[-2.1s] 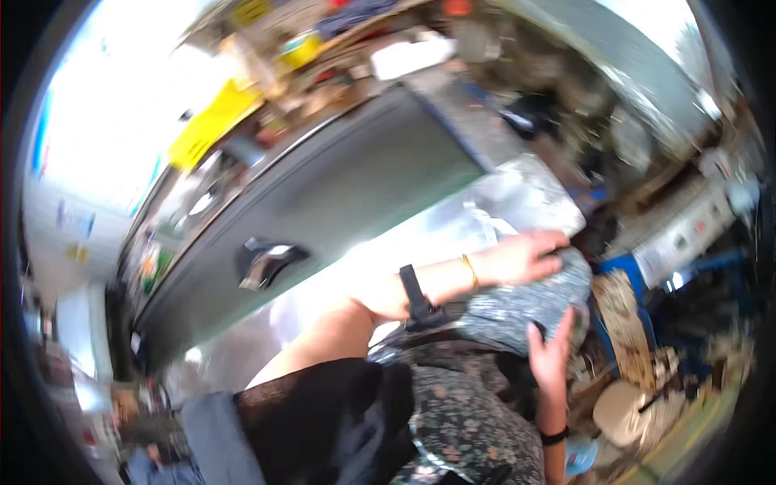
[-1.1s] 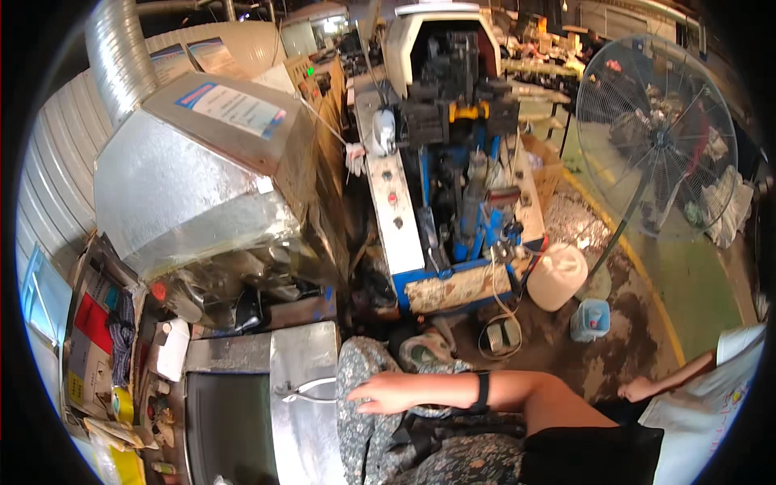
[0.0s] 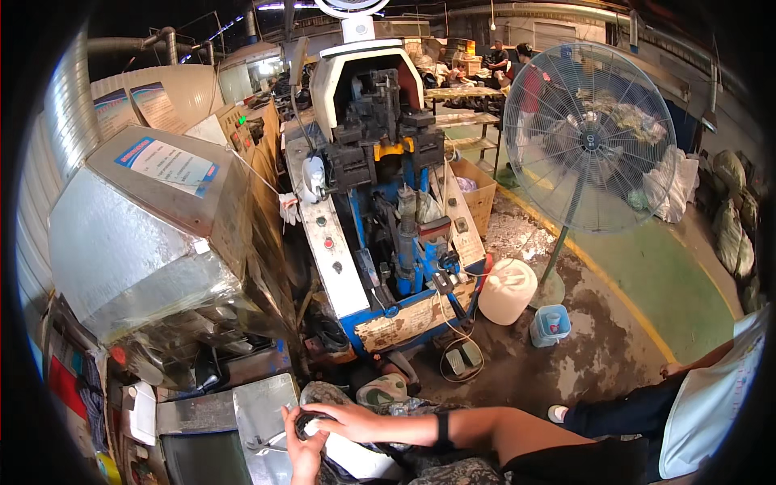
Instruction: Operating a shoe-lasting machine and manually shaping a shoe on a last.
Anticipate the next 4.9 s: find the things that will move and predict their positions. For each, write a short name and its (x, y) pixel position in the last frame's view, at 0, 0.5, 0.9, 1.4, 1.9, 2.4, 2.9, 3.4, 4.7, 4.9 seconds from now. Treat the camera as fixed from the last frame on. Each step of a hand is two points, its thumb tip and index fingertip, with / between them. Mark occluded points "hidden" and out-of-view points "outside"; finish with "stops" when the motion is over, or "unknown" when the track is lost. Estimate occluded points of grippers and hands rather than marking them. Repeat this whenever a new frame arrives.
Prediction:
black shoe on a last with white insole: (352, 451) (346, 456) (344, 450) (321, 455) (323, 449) (332, 459) (341, 450) (345, 451) (355, 454) (361, 447)
left hand: (325, 431)/(298, 408) (317, 436)/(297, 418) (327, 423)/(309, 408) (291, 425)/(292, 423) (299, 437)/(302, 441) (302, 441)/(294, 441) (280, 413)/(296, 399) (318, 418)/(318, 405) (316, 438)/(313, 434) (377, 460)/(337, 436)
right hand: (323, 434)/(308, 412) (338, 423)/(333, 436) (346, 429)/(337, 416) (326, 442)/(331, 413) (330, 447)/(332, 412) (324, 451)/(326, 417) (348, 447)/(343, 413) (318, 410)/(306, 411) (306, 420)/(306, 412) (349, 397)/(339, 406)

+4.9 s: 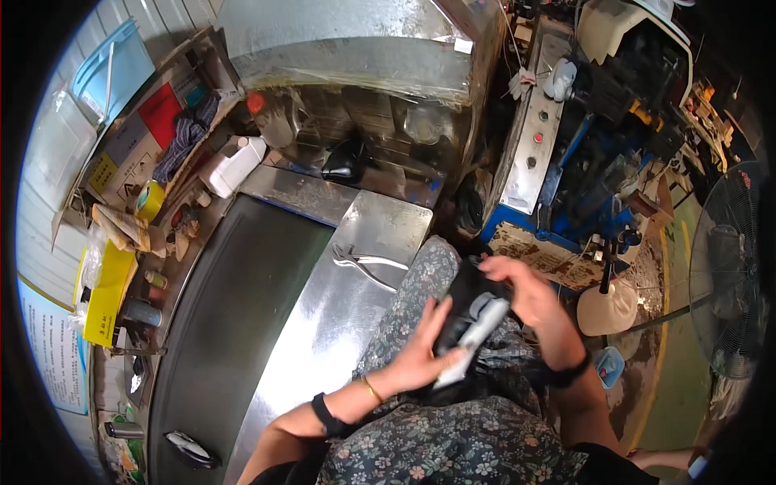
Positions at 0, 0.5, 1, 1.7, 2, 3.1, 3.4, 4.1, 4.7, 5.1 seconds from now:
black shoe on a last with white insole: (468, 327) (478, 286) (432, 220) (382, 153) stops
black shoe on a last with white insole: (190, 449) (190, 449) (186, 438) (228, 361) (440, 302) (452, 292) (441, 324) (412, 311) (411, 318) (418, 327)
left hand: (464, 350)/(449, 300) (342, 326)/(344, 314) (212, 433)/(202, 440) (221, 391)/(227, 382) (387, 389)/(379, 349) (446, 253)/(441, 227) (444, 287)/(430, 261) (405, 261)/(386, 272) (380, 255)/(411, 248) (422, 267)/(427, 255)
right hand: (515, 273)/(497, 275) (544, 265)/(527, 261) (378, 240)/(371, 231) (433, 321)/(427, 313) (466, 250)/(468, 225) (474, 286)/(464, 284) (456, 291)/(445, 295) (419, 304)/(443, 282) (419, 326)/(441, 290) (428, 260)/(413, 252)

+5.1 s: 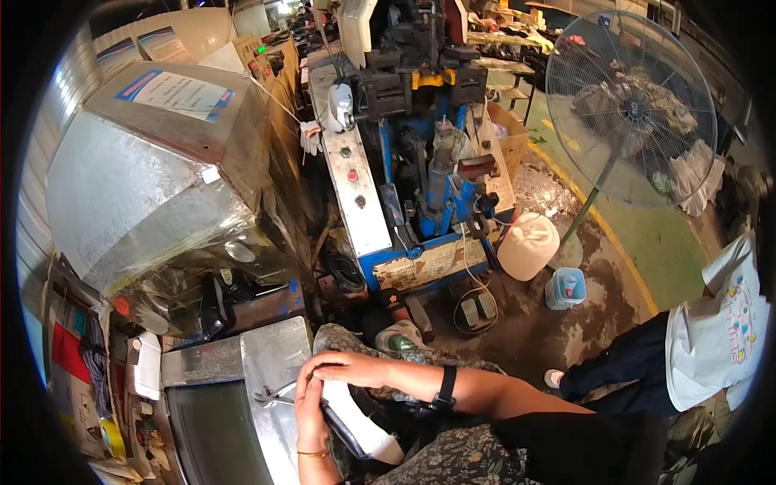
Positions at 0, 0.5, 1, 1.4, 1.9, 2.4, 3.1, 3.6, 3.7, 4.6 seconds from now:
black shoe on a last with white insole: (355, 421) (354, 419) (430, 382) (387, 380) (283, 287) stops
left hand: (316, 379)/(315, 364) (342, 400)/(304, 364) (444, 435)/(423, 384) (307, 426)/(300, 416) (351, 452)/(344, 441) (399, 431)/(397, 428) (396, 431)/(391, 431) (394, 438)/(390, 432) (393, 431)/(384, 424) (394, 427)/(389, 420)
right hand: (315, 372)/(302, 371) (325, 375)/(306, 367) (417, 353)/(394, 351) (424, 335)/(406, 341) (320, 409)/(316, 409) (389, 428)/(375, 420) (388, 428)/(372, 424) (418, 341)/(411, 336) (477, 252)/(476, 244) (477, 242)/(484, 247)

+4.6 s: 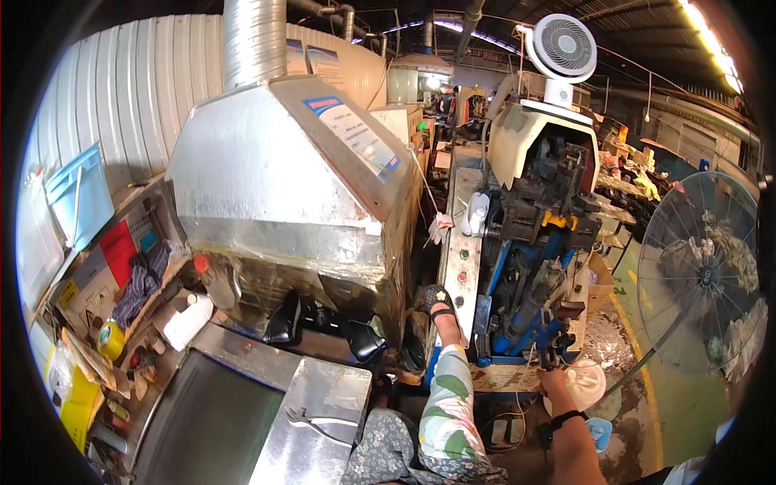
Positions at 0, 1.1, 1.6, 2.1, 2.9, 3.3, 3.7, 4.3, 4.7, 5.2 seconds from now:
left hand: outside/(400, 484) (428, 482)/(428, 480) (430, 481)/(427, 479) (415, 463)/(422, 452) (374, 431)/(368, 410) (369, 430)/(362, 409) (359, 431)/(352, 410) (303, 456)/(288, 439) (327, 462)/(316, 447) (326, 462)/(315, 446)

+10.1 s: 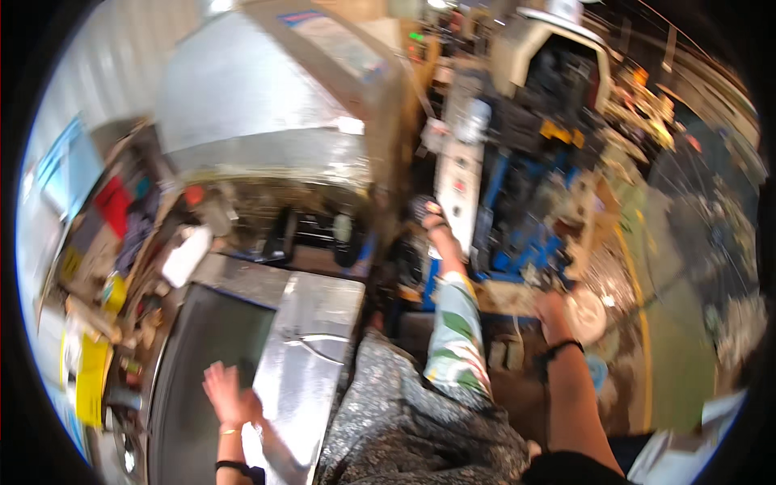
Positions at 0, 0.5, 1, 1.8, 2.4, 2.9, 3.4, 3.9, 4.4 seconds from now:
black shoe on a last with white insole: hidden outside outside outside outside outside outside (311, 394) (361, 374)
left hand: (242, 391)/(227, 369) (303, 263)/(277, 254) (277, 246)/(257, 247) (279, 248)/(254, 253) (294, 253)/(285, 224) (248, 411)/(231, 397) outside (346, 429)/(314, 369) (364, 376)/(356, 336)
right hand: (532, 297)/(534, 304) (543, 297)/(543, 305) (547, 307)/(547, 311) (543, 308)/(544, 312) (547, 307)/(546, 312) (553, 281)/(554, 282) (542, 294)/(547, 283) (357, 322)/(364, 295) (362, 367)/(357, 341)

